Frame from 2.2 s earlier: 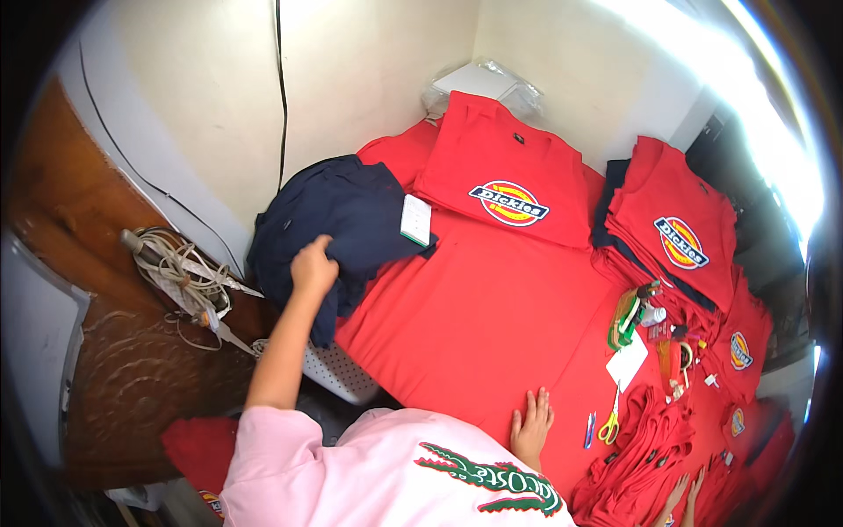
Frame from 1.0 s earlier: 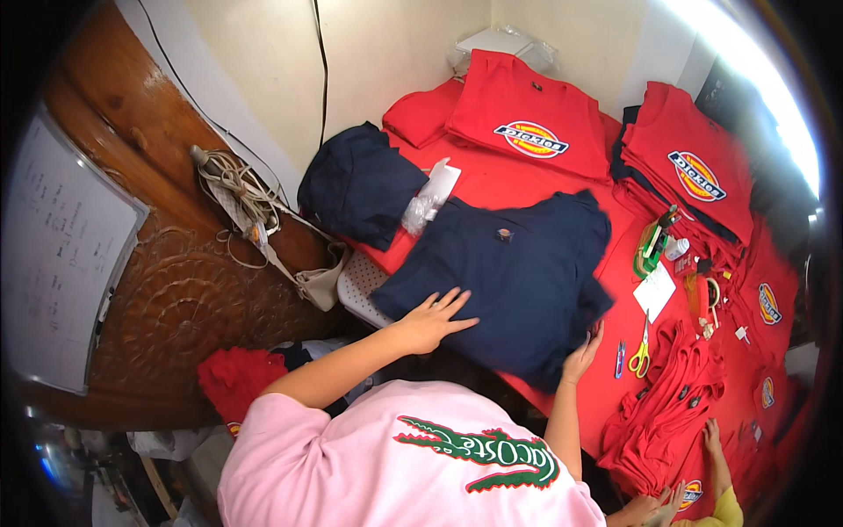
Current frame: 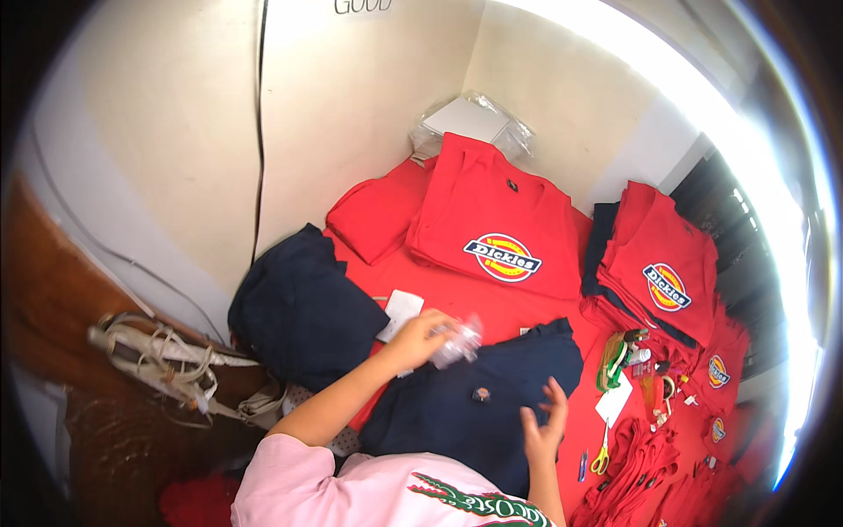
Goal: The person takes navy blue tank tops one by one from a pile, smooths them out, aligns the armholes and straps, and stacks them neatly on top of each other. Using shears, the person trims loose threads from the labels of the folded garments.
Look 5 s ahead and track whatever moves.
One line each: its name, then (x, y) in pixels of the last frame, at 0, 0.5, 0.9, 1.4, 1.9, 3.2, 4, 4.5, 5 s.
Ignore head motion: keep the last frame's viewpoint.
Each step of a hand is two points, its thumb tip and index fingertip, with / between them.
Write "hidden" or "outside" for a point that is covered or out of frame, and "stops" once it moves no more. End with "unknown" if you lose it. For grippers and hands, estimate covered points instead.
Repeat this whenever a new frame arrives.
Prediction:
navy blue tank top: (468, 415) (468, 415) (468, 415) (468, 415) (468, 415) (468, 415) (462, 422) (456, 448) outside
crumpled clear plastic bag: (458, 343) (458, 263) (459, 172) (411, 159) (429, 154) hidden hidden hidden hidden
left hand: (452, 335)/(455, 330) (464, 268)/(470, 261) (405, 142)/(413, 153) (408, 137)/(425, 148) (413, 137)/(419, 132) (391, 172)/(400, 171) (448, 397)/(462, 373) (357, 476)/(345, 459) unknown
right hand: (524, 411)/(556, 382) (472, 296)/(477, 276) (490, 192)/(474, 180) (419, 187)/(422, 167) (433, 179)/(432, 163) (568, 393)/(584, 373) (531, 393)/(531, 375) (497, 515)/(509, 499) outside

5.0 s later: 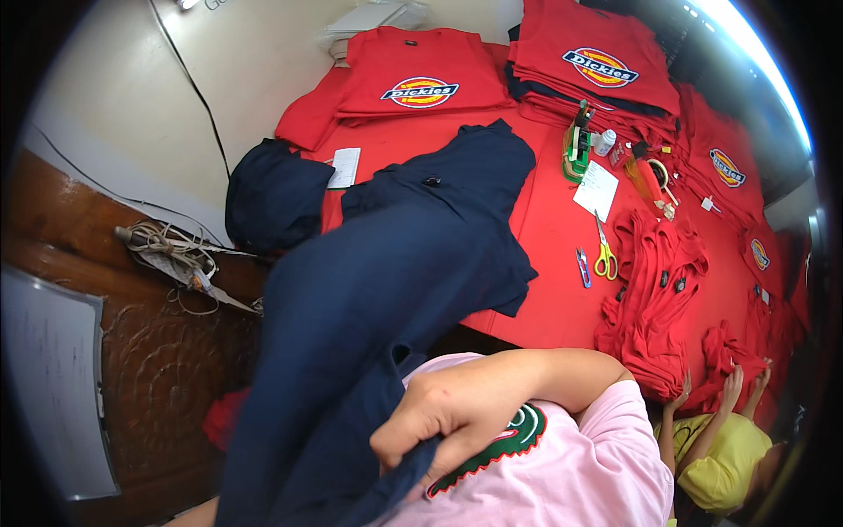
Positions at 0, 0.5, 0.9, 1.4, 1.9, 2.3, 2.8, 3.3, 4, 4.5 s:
navy blue tank top: (349, 356) (355, 367) (426, 256) (417, 254) (412, 262) (414, 271) (375, 382) (384, 470) (422, 296) (418, 281)
navy blue tank top: (454, 217) (454, 217) (454, 217) (397, 136) (382, 169) (384, 233) (368, 363) (395, 431) (412, 259) (417, 240)
left hand: outside (197, 323)/(170, 315) (365, 194)/(365, 182) (371, 191)/(380, 182) (386, 217)/(398, 210) (357, 246)/(356, 234) (245, 448)/(225, 435) outside (355, 225)/(364, 211) (379, 213)/(390, 203)
right hand: (423, 497)/(409, 478) (532, 369)/(536, 334) (504, 221)/(507, 207) (464, 214)/(462, 203) (440, 219)/(438, 210) (490, 269)/(489, 253) (539, 422)/(550, 406) outside (505, 262)/(498, 248) (471, 259)/(463, 242)

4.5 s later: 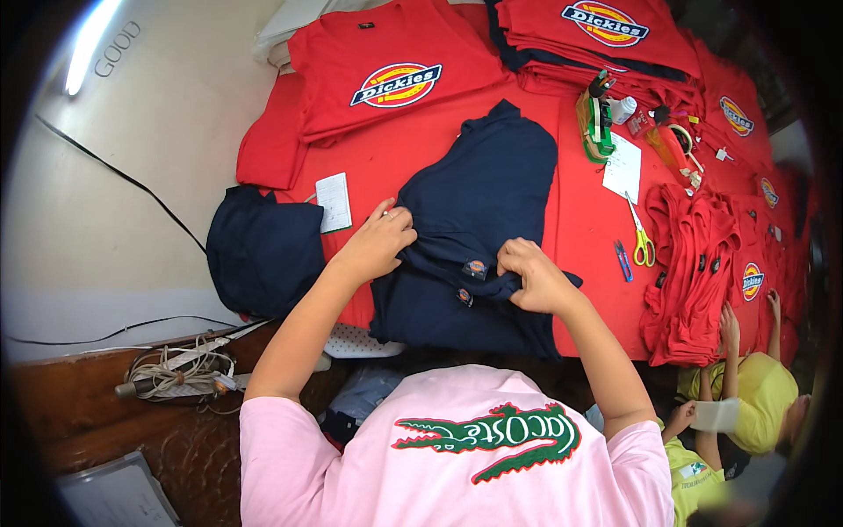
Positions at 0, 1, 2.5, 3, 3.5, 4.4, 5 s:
navy blue tank top: (461, 323) (460, 460) (615, 334) (564, 275) (564, 275) (564, 275) hidden
navy blue tank top: (461, 300) (473, 480) (615, 329) (544, 254) hidden hidden hidden
navy blue tank top: (464, 244) (459, 407) (608, 322) hidden hidden hidden hidden
navy blue tank top: hidden (480, 211) (480, 211) (437, 218) (444, 216) (354, 135) (573, 321)
left hand: (396, 255)/(406, 243) outside (520, 359)/(544, 333) (439, 211)/(419, 176) (448, 227)/(443, 206) (181, 133)/(175, 137) (481, 443)/(490, 411)
right hand: (517, 291)/(505, 275) (623, 521)/(609, 523) (733, 289)/(730, 245) (516, 144)/(491, 125) (539, 157)/(508, 140) outside (731, 363)/(726, 361)

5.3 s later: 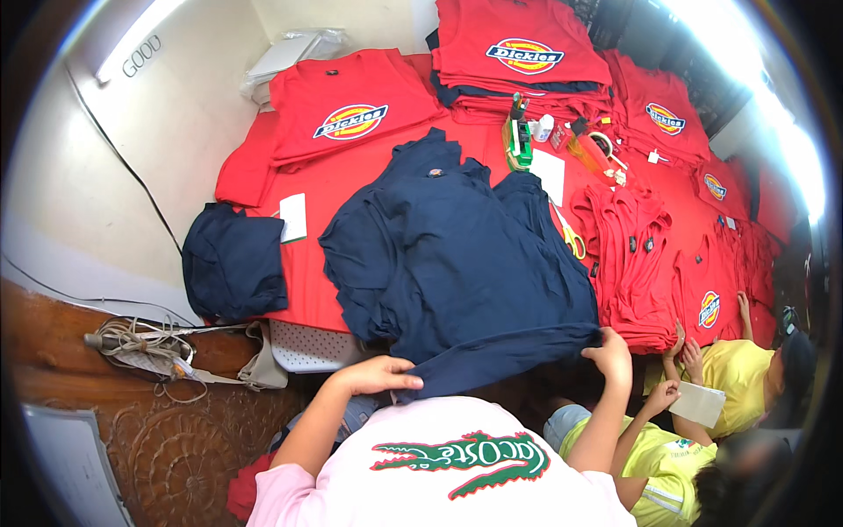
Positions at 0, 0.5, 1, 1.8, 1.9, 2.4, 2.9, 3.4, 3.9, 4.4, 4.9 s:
navy blue tank top: (474, 277) (455, 257) (457, 254) (520, 285) (491, 272) stops
navy blue tank top: (358, 257) (358, 257) (358, 257) (358, 257) (358, 257) (345, 226) (344, 224) (248, 155) (107, 173) (308, 304) (648, 504)
left hand: (419, 379)/(421, 380) (377, 226)/(383, 227) (424, 253)/(433, 239) (433, 214)/(434, 203) (386, 218)/(369, 197) (358, 253)/(351, 245) (324, 251)/(326, 248) (168, 184)/(175, 174) unknown
right hand: (593, 342)/(601, 329) (510, 196)/(507, 191) (515, 182)/(519, 172) (624, 179)/(629, 171) (536, 170)/(545, 150) (397, 203)/(364, 185) (437, 198)/(420, 192) (429, 113)/(413, 101) (599, 36)/(592, 12) (637, 286)/(640, 229) (559, 443)/(551, 419)

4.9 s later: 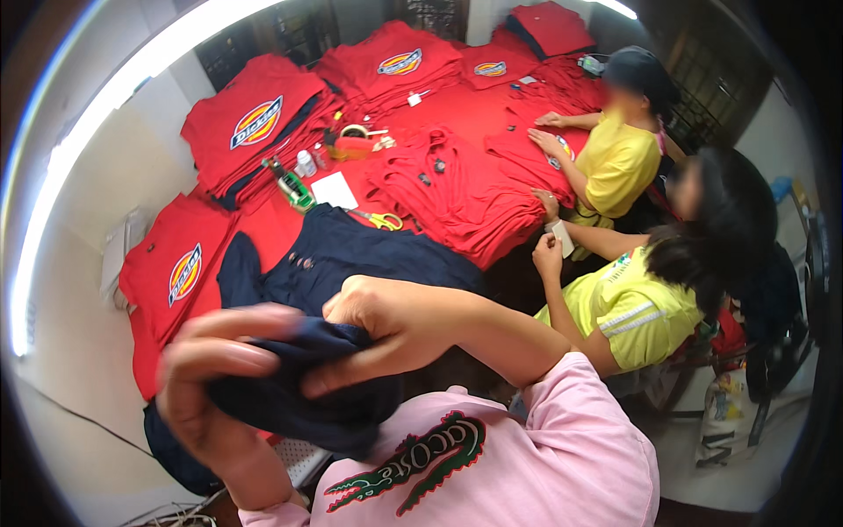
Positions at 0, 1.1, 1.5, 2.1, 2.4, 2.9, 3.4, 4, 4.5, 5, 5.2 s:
navy blue tank top: (310, 389) (408, 422) (208, 269) (376, 306) (354, 297) (324, 314) stops
navy blue tank top: (241, 277) (241, 277) (241, 277) (241, 277) (241, 277) (146, 365) (216, 374) (209, 364) (226, 375) (185, 378) (170, 383)
left hand: (264, 417)/(240, 324) outside/(276, 511) (137, 417)/(102, 405) (403, 422)/(405, 403) (315, 399)/(297, 393) (198, 390)/(195, 368) (241, 415)/(235, 407) (225, 392)/(215, 378) (262, 425)/(250, 415) (196, 415)/(191, 402) (155, 410)/(152, 398)
right hand: (318, 386)/(330, 374) (529, 98)/(509, 98) (471, 29)/(441, 23) (520, 243)/(512, 243) (454, 250)/(450, 252) (272, 306)/(269, 305) (240, 284)/(229, 270) (248, 333)/(238, 341) (287, 327)/(265, 334) (239, 286)/(226, 287) (199, 260)/(187, 258)

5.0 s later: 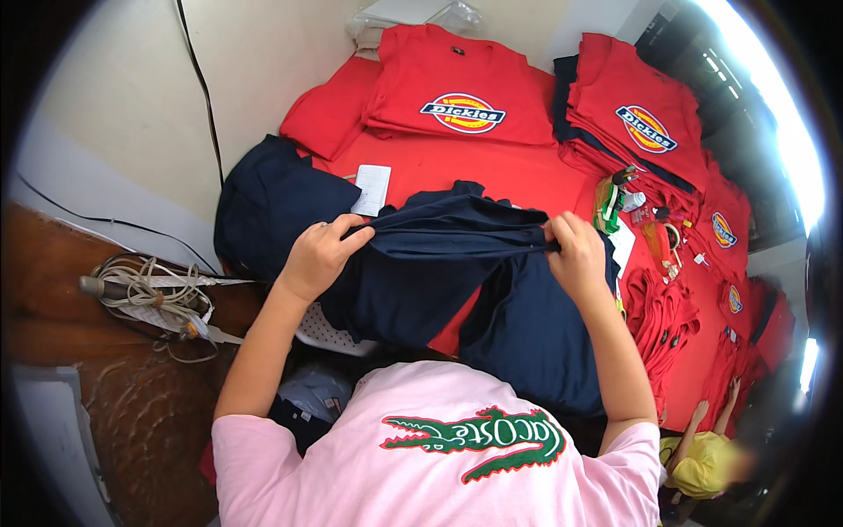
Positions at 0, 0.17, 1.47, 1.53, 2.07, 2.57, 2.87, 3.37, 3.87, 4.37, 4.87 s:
navy blue tank top: (441, 250) (434, 241) (551, 204) (577, 203) (608, 428) (562, 370) (547, 331) (534, 307) (538, 329) stops
navy blue tank top: hidden hidden hidden (423, 268) (423, 268) (423, 268) (423, 268) (423, 268) (423, 268) (418, 259) (488, 259)
left hand: (350, 242)/(366, 231) (323, 193)/(340, 181) unknown
right hand: (554, 242)/(556, 234) (581, 194)/(585, 183) unknown

